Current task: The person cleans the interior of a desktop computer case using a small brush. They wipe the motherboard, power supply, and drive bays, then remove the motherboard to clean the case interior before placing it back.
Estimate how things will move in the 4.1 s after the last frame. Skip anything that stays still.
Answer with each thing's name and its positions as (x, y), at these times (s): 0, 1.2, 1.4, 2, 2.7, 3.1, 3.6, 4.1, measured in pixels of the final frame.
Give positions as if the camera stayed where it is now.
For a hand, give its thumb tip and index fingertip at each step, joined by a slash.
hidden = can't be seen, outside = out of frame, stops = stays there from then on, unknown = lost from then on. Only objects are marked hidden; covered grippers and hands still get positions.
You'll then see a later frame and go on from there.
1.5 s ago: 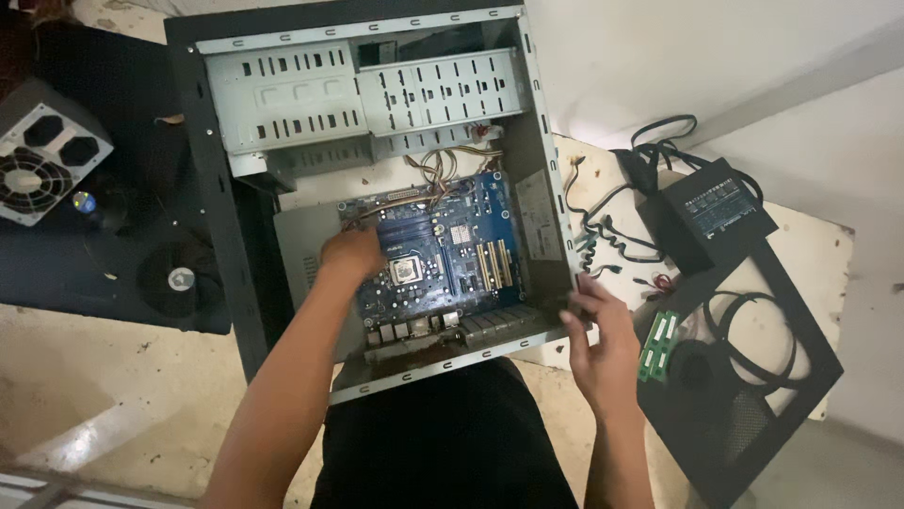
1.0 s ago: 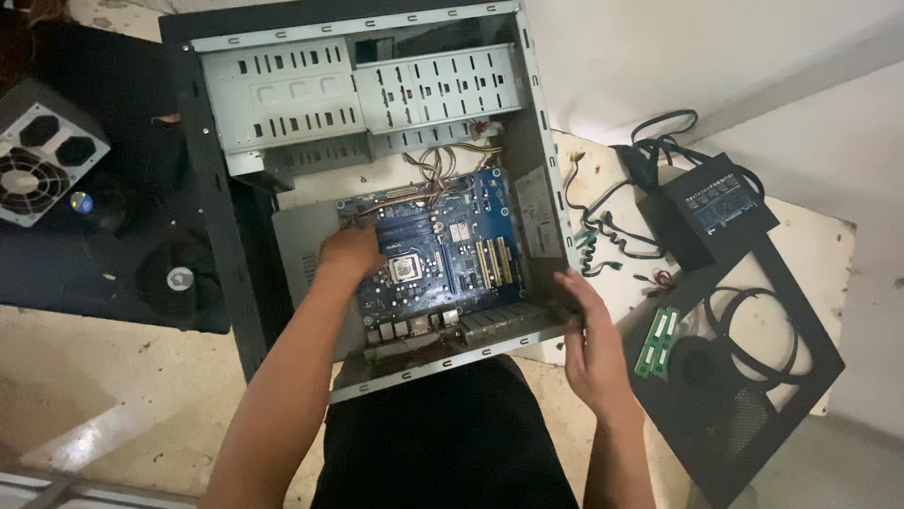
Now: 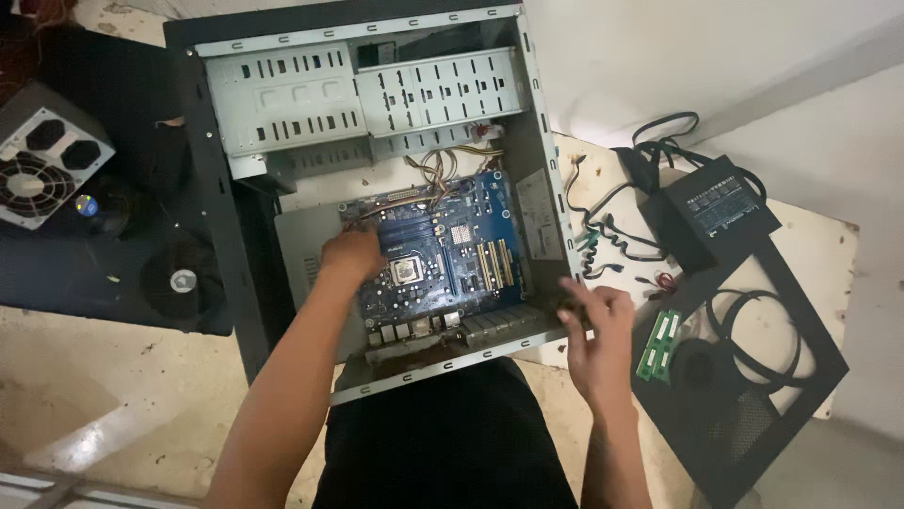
right hand: (565, 311)/(565, 282) (557, 304)/(585, 279) (570, 316)/(587, 288) (569, 312)/(586, 274) (551, 311)/(566, 296) (562, 306)/(561, 276) (560, 307)/(595, 292) (563, 314)/(563, 295)

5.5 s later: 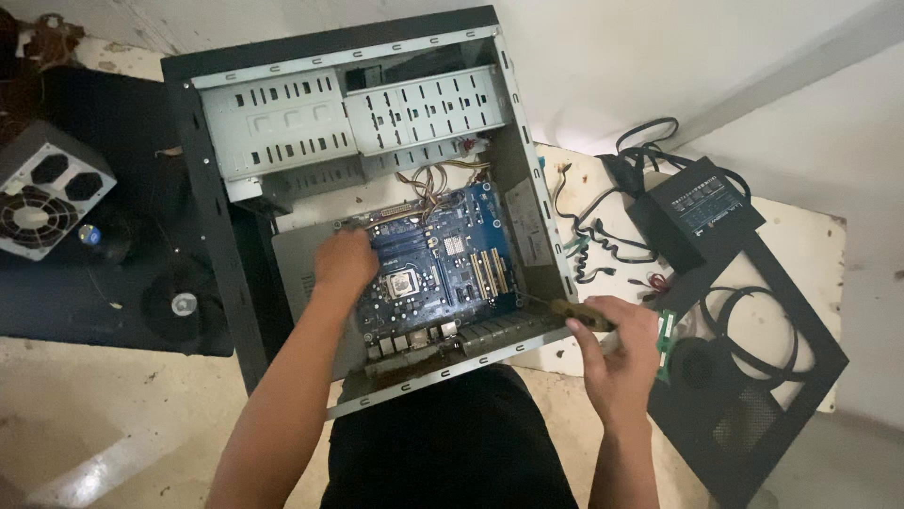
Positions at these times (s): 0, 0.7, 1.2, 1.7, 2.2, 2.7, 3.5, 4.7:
yellow-handled screwdriver: (568, 310) (543, 309) (552, 282) (532, 308) (498, 341) (650, 331) (589, 312) (417, 315)
left hand: (368, 257)/(369, 255) (454, 288)/(459, 282) (449, 261)/(446, 265) (463, 302)/(463, 306) (469, 332)/(475, 334) (436, 282)/(438, 272) (374, 243)/(370, 231) (355, 260)/(350, 258)
right hand: (572, 321)/(586, 304) (572, 331)/(593, 312) (588, 310)/(571, 304) (500, 341)/(504, 337) (474, 345)/(485, 332) (628, 326)/(632, 321) (587, 326)/(594, 324) (425, 332)/(434, 305)

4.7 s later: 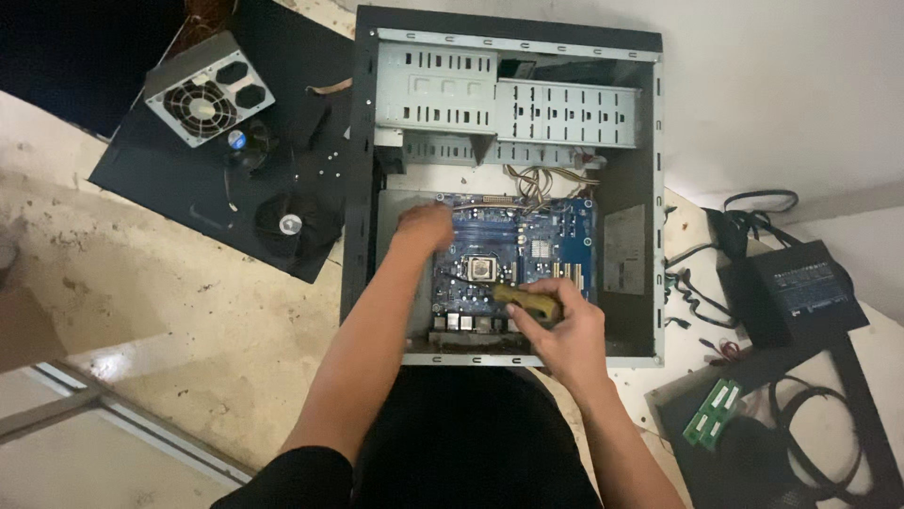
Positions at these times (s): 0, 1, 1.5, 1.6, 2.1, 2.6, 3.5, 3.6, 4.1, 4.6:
yellow-handled screwdriver: (508, 294) (481, 309) (470, 320) (468, 328) (459, 309) (463, 305) (461, 308) (460, 309) (452, 316) (443, 313)
left hand: (444, 233)/(438, 230) (448, 234)/(448, 238) (446, 236)/(447, 236) (448, 237)/(453, 226) (446, 248)/(457, 232) (403, 261)/(417, 248) (410, 262)/(421, 252) (411, 262)/(419, 252) (410, 265)/(421, 253) (436, 337)/(452, 280)
right hand: (512, 312)/(528, 289) (467, 322)/(478, 300) (468, 334)/(464, 312) (462, 339)/(456, 323) (445, 320)/(461, 296) (456, 319)/(461, 298) (454, 319)/(460, 299) (455, 317)/(460, 297) (451, 335)/(448, 312) (438, 328)/(438, 304)

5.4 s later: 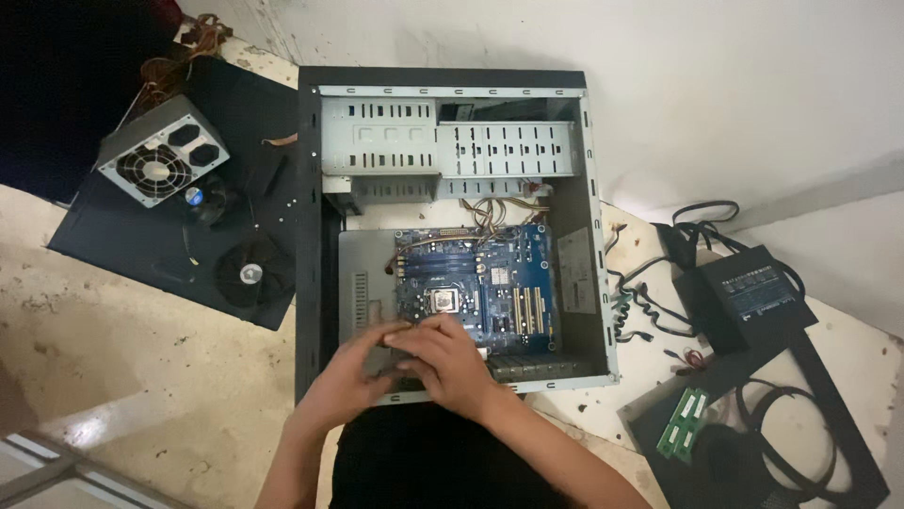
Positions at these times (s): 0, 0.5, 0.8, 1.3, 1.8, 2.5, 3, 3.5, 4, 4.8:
left hand: (398, 376)/(409, 325) (399, 363)/(405, 339) (395, 372)/(415, 330) (410, 367)/(414, 329) (400, 366)/(404, 340) (407, 370)/(410, 322) (399, 368)/(404, 350) (407, 363)/(417, 332) (402, 366)/(411, 320) (410, 377)/(413, 327)
right hand: (400, 363)/(389, 341) (400, 365)/(389, 356) (397, 364)/(396, 353) (408, 357)/(381, 359) (402, 368)/(391, 353) (406, 366)/(389, 357) (397, 376)/(393, 357) (396, 372)/(404, 357) (399, 368)/(391, 365) (396, 372)/(393, 359)

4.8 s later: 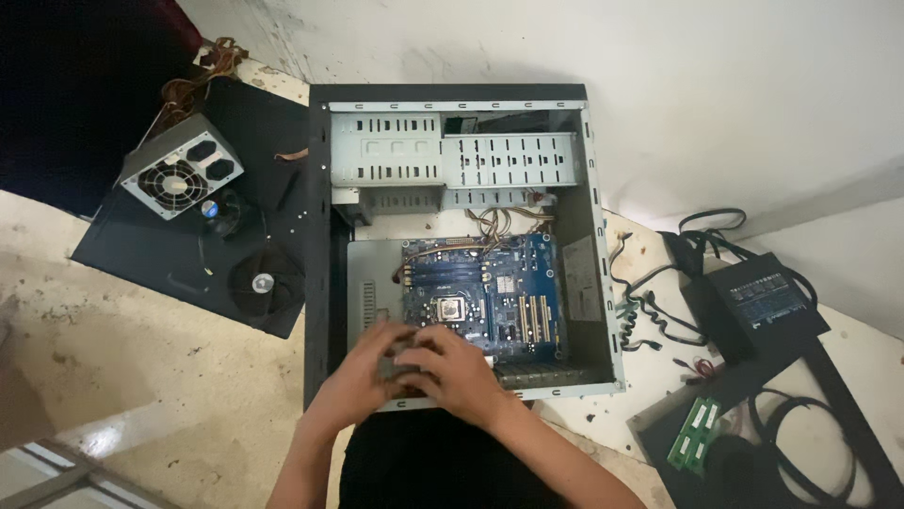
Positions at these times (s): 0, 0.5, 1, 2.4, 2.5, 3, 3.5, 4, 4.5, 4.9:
yellow-handled screwdriver: (395, 362) (413, 351) (414, 347) (482, 321) (502, 311) (517, 342) (570, 356) (667, 388) (616, 385) (620, 388)
left hand: (416, 382)/(419, 333) (372, 355)/(396, 328) (376, 354)/(395, 328) (394, 342)/(397, 344) (392, 340)/(397, 338) (453, 351)/(458, 344) (537, 369)/(540, 362) (565, 359)/(577, 341) (483, 278)/(490, 265) (457, 282)/(462, 267)
right hand: (402, 377)/(399, 364) (403, 364)/(401, 335) (407, 363)/(409, 335) (507, 328)/(521, 287) (536, 317)/(562, 278) (486, 363)/(500, 331) (539, 362)/(548, 359) (638, 393)/(642, 385) (613, 402)/(616, 390) (612, 393)/(615, 385)

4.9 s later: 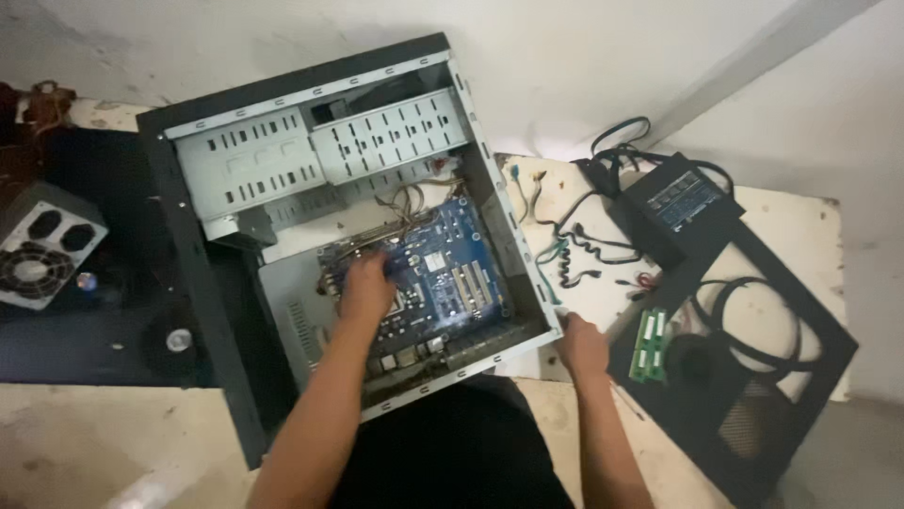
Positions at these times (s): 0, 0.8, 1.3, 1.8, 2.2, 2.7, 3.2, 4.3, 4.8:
yellow-handled screwdriver: (572, 328) (570, 307) (556, 295) stops
yellow and black power cable bundle: (367, 245) (367, 245) (367, 245) (367, 245) (363, 228) (353, 220) (361, 224) (352, 220) (345, 224)
left hand: (384, 276)/(386, 259) (371, 287)/(362, 259) (367, 282)/(367, 259) (386, 283)/(377, 259) (405, 275)/(391, 233) (385, 251)/(375, 230) (374, 250)/(375, 237) (343, 252)/(351, 242) (342, 254)/(347, 237)
right hand: (565, 336)/(567, 326) (540, 311)/(564, 304) (529, 293)/(554, 291) (528, 295)/(555, 290) (532, 293)/(556, 289) stops

